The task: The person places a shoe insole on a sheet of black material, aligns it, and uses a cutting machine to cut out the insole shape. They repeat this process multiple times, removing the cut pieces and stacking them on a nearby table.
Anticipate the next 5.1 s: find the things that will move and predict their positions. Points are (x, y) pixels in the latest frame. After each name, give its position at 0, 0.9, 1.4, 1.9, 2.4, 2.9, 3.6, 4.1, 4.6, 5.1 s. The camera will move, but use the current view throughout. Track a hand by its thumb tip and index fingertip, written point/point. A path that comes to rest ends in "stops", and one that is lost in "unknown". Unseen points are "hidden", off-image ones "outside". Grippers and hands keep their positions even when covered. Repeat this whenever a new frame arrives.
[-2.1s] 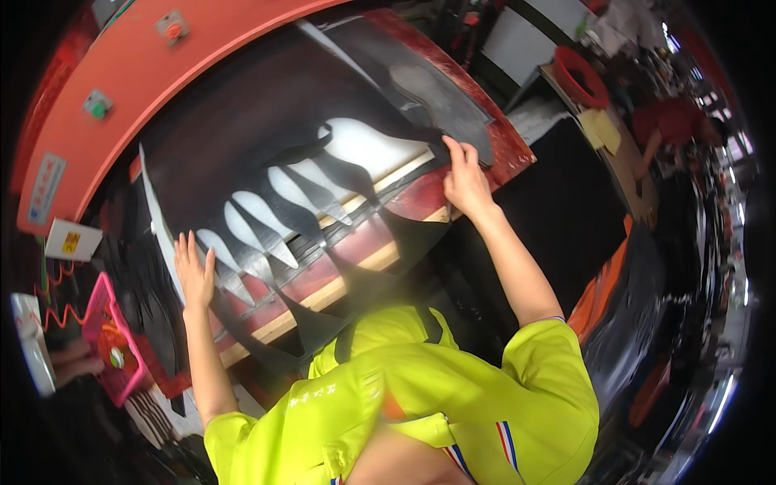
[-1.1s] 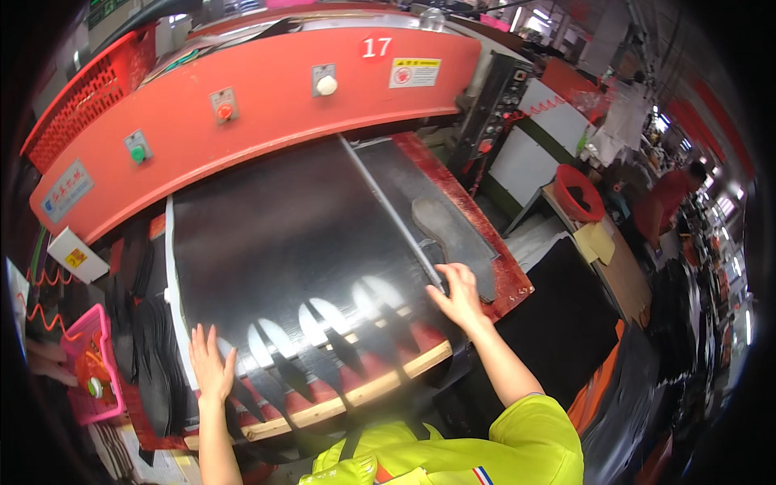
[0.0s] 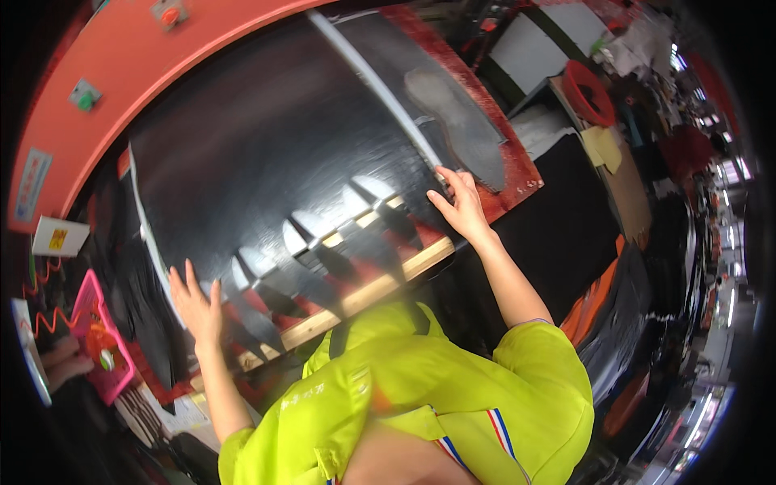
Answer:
gray insole-shaped cutting die: (455, 121) (432, 114) (425, 114) (458, 130) (332, 153) (203, 190) (198, 184) (172, 121) (172, 121) hidden
black sheet with cutouts: (273, 158) (236, 153) stops
red sliding press table with wooden handle: (339, 297) (339, 297) (339, 297) (339, 297) (339, 297) (339, 297) (339, 297) (227, 244) (248, 164) (239, 140)
left hand: (213, 285)/(186, 263) (272, 235)/(251, 213) (302, 221)/(285, 199) (203, 283)/(179, 263) (204, 285)/(174, 266) (211, 284)/(195, 265) (211, 274)/(192, 254) (167, 209)/(150, 191) (112, 80)/(85, 74) (207, 149)/(200, 149)
right hand: (430, 195)/(437, 170) (423, 162)/(431, 111) (416, 158)/(425, 107) (463, 137)/(455, 106) (325, 163)/(320, 123) (177, 227)/(182, 170) (189, 228)/(176, 179) (186, 164)/(184, 124) (247, 142)/(249, 114) (242, 126)/(246, 101)

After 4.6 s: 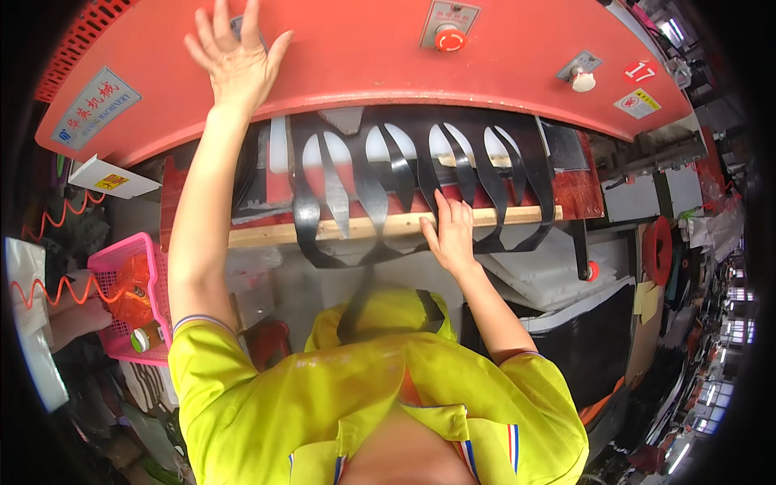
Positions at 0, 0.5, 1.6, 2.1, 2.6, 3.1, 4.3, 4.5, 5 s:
gray insole-shaped cutting die: (343, 119) hidden (353, 226) (356, 239) (353, 241) (350, 245) (344, 257) (347, 261) (420, 266)
red sliding press table with wooden handle: (394, 218) (398, 187) (403, 370) stops
large stack of black cut soles: (246, 170) (246, 170) (242, 313) (248, 334) (250, 330) (248, 339) (249, 328) stops
small stack of black cut soles: (194, 273) (194, 273) (194, 273) (194, 273) (194, 273) (194, 273) (191, 268) (190, 288) (192, 214)
left hand: (288, 37)/outside (375, 199)/(363, 189) (277, 361)/(239, 327) (274, 382)/(243, 352) (267, 377)/(240, 346) (250, 381)/(238, 348) (212, 290)/(186, 268) (198, 299)/(166, 273) (388, 347)/(377, 316)
right hand: (424, 219)/(440, 191) (422, 195)/(437, 168) (348, 303)/(357, 244) (350, 305)/(356, 256) (348, 304)/(356, 254) (347, 305)/(355, 256) (345, 310)/(356, 259) (345, 310)/(353, 255) (412, 297)/(437, 242)

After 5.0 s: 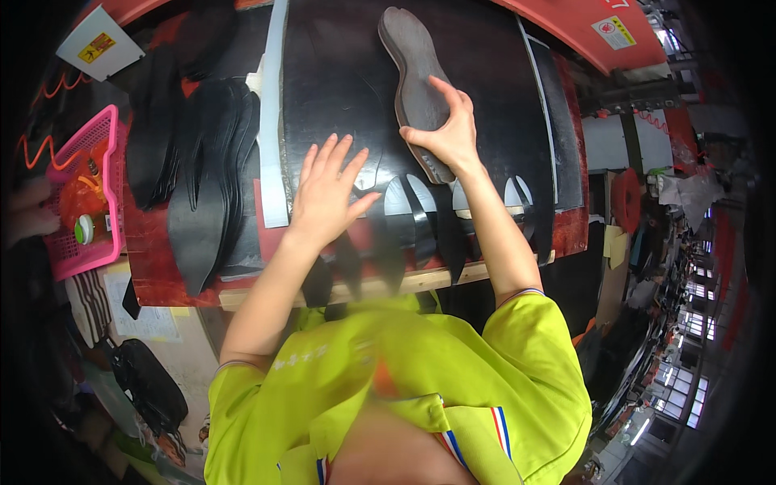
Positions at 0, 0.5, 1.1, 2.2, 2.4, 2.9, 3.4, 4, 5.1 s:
gray insole-shaped cutting die: (418, 87) (412, 74) outside outside outside (453, 76) (453, 58) outside (463, 38)
red sliding press table with wooden handle: (388, 273) (388, 273) (389, 161) (398, 103) (413, 229) (413, 229) (413, 229) (415, 71) (451, 203)
left hand: (374, 194)/(364, 152) (370, 183)/(361, 138) (379, 133)/(368, 123) (362, 102)/(354, 100) (375, 94)/(363, 90) (382, 171)/(366, 114) (376, 138)/(366, 87) (400, 90)/(388, 72) (428, 118)/(426, 73)
right hand: (404, 132)/(432, 79) (400, 132)/(421, 73) (544, 6)/(533, 13) (457, 116)/(468, 115) (415, 63)/(442, 29) (460, 100)/(457, 61) (442, 107)/(459, 58) (529, 2)/(521, 9) (439, 89)/(469, 47)

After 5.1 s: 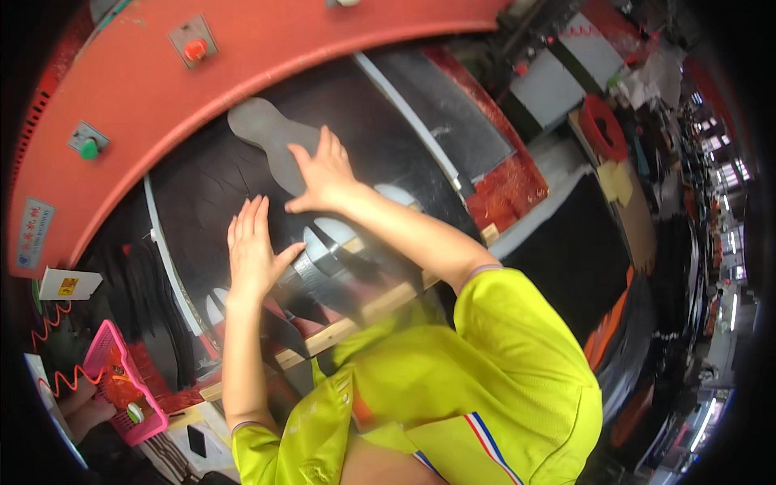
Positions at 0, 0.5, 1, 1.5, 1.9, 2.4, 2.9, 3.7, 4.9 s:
gray insole-shaped cutting die: (281, 139) (348, 150) (333, 90) (333, 90) (333, 90) (333, 90) (341, 132) (472, 151) (479, 158)
black sheet with cutouts: (333, 127) (333, 127) (333, 127) (333, 127) (333, 127) (333, 127) (333, 127) (356, 204) (367, 219)
red sliding press table with wooden handle: (358, 306) (358, 306) (328, 285) (292, 166) (295, 147) (328, 209) (469, 300) stops
left hand: (295, 242)/(268, 203) (320, 278)/(302, 241) (313, 249)/(301, 238) (296, 189)/(278, 184) (275, 174)/(262, 170) (313, 245)/(303, 235) (377, 281)/(394, 255) (422, 342)/(448, 324) (480, 259)/(480, 250)
right hand: (297, 199)/(299, 136) (365, 193)/(359, 139) (354, 104)/(364, 78) (329, 24)/(326, 42) (318, 147)/(328, 144) (358, 175)/(363, 171) (369, 190)/(365, 133) (477, 188)/(491, 156) (487, 249)/(473, 235)

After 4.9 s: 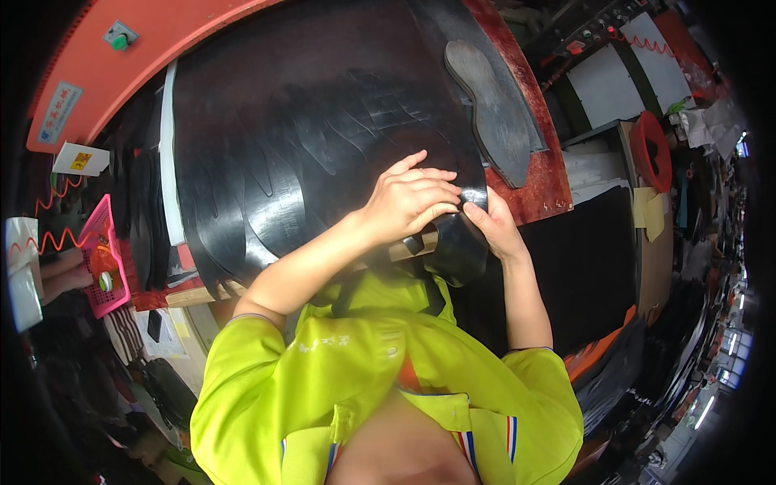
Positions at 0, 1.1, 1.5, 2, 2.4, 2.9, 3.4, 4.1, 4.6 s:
black sheet with cutouts: (315, 121) (330, 112) (325, 119) (318, 110) (300, 129) (278, 126) (282, 125) (263, 126) (251, 127)
black cut sole piece: (418, 145) (415, 141) (376, 131) (158, 97) (165, 74) hidden hidden hidden hidden
black cut sole piece: hidden hidden hidden (354, 173) (354, 173) (361, 126) (333, 157) (73, 145) hidden
black cut sole piece: hidden hidden hidden hidden hidden hidden hidden (288, 226) (285, 203)
left hand: (450, 211)/(453, 200) (438, 225)/(446, 165) (431, 216)/(414, 200) (90, 130)/(109, 88) (153, 76)/(160, 47) (413, 206)/(436, 163) (385, 236)/(406, 209) (35, 173)/(33, 146) (330, 277)/(332, 253)
right hand: (464, 204)/(456, 186) (458, 194)/(455, 184) (459, 162)/(470, 179) (477, 170)/(488, 177) (426, 182)/(434, 169) (405, 196)/(392, 174) (406, 192)/(387, 181) (371, 214)/(373, 180) (340, 234)/(331, 237)

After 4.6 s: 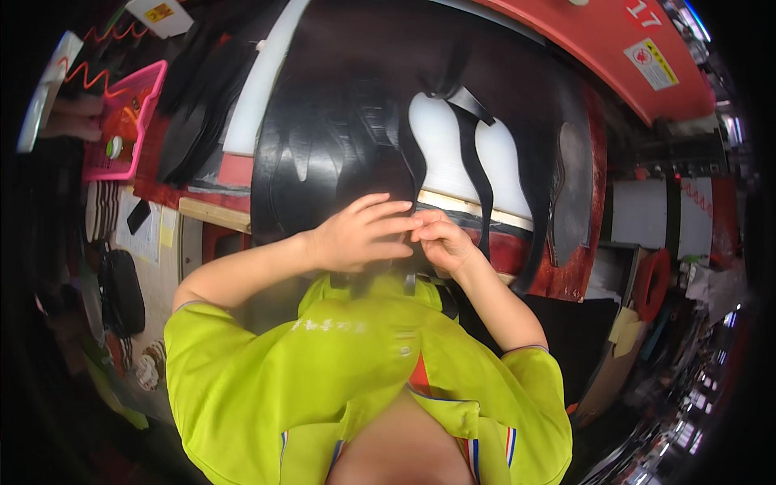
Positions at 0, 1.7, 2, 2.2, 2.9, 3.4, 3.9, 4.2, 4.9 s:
black sheet with cutouts: (394, 91) (390, 55) (393, 51) (387, 52) (364, 74) (384, 72) (372, 50) (341, 46) (366, 56)
black cut sole piece: hidden hidden hidden hidden (129, 87) (144, 111) (194, 122) (136, 172) (116, 256)
right hand: (419, 235)/(409, 233) (355, 199)/(336, 190) (355, 201)/(340, 193) (355, 203)/(341, 195) (349, 212)/(335, 203) (358, 205)/(344, 196) (365, 183)/(349, 177) (358, 170)/(344, 168) (353, 181)/(353, 183)

